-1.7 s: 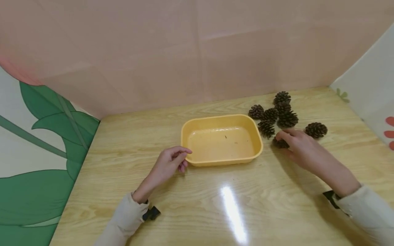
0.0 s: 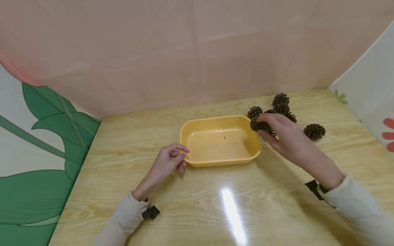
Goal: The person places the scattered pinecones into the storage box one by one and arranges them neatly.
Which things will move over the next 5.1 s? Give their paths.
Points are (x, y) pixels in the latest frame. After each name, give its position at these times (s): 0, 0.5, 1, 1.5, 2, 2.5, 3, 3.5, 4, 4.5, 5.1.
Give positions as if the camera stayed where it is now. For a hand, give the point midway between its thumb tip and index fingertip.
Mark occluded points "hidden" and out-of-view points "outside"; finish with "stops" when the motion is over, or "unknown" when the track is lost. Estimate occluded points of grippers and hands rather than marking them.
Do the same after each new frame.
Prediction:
brown pinecone: (260, 124) (249, 122) (238, 127) (237, 130) (236, 135) stops
right hand: (266, 127) (254, 124) (243, 129) (242, 133) (241, 137) (242, 135) (253, 128) (265, 125) (275, 122) (279, 122) (272, 128)

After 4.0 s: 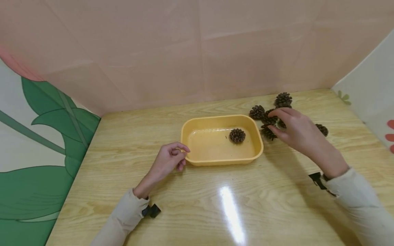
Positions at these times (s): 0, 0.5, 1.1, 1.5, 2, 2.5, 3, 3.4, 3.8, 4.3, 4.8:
brown pinecone: (268, 132) (268, 132) (269, 131) (270, 130) (271, 129) (273, 127) (272, 125) (269, 127) (265, 129) (263, 130) (260, 132)
right hand: (277, 122) (282, 121) (274, 128) (273, 129) (275, 129) (276, 126) (276, 123) (273, 126) (270, 128) (268, 130) (265, 133)

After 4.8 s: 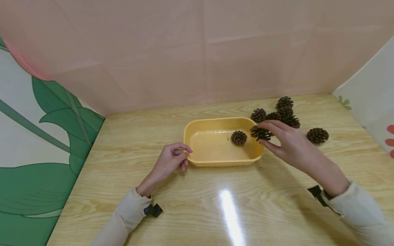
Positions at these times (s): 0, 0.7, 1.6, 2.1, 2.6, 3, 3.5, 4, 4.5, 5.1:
brown pinecone: (261, 133) (253, 139) (245, 145) (245, 147) (246, 152) stops
right hand: (266, 135) (257, 140) (251, 146) (249, 147) (249, 149) (250, 148) (257, 143) (266, 137) (282, 128) (296, 123)

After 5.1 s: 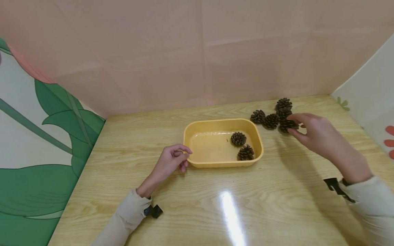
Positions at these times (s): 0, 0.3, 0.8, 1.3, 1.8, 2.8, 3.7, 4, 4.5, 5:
brown pinecone: (316, 136) (316, 136) (316, 136) (316, 136) (315, 135) (313, 132) (300, 127) (293, 127) (286, 127) (274, 129)
right hand: (295, 124) (299, 123) (305, 124) (310, 127) (318, 131) (315, 131) (303, 125) (296, 125) (289, 126) (278, 128)

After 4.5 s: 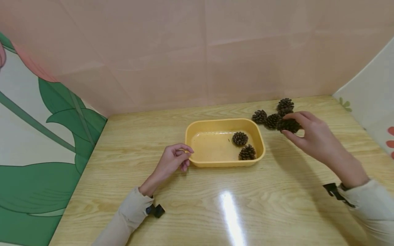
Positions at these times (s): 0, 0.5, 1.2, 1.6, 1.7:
brown pinecone: (289, 126) (277, 127) (259, 128) (250, 127) (248, 126)
right hand: (291, 126) (280, 128) (263, 129) (254, 128) (252, 128)

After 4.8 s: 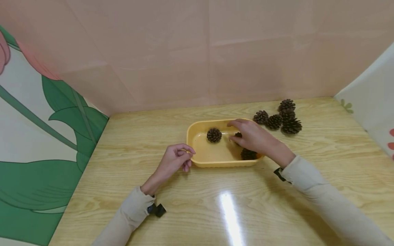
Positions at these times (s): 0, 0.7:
right hand: (235, 132) (249, 127)

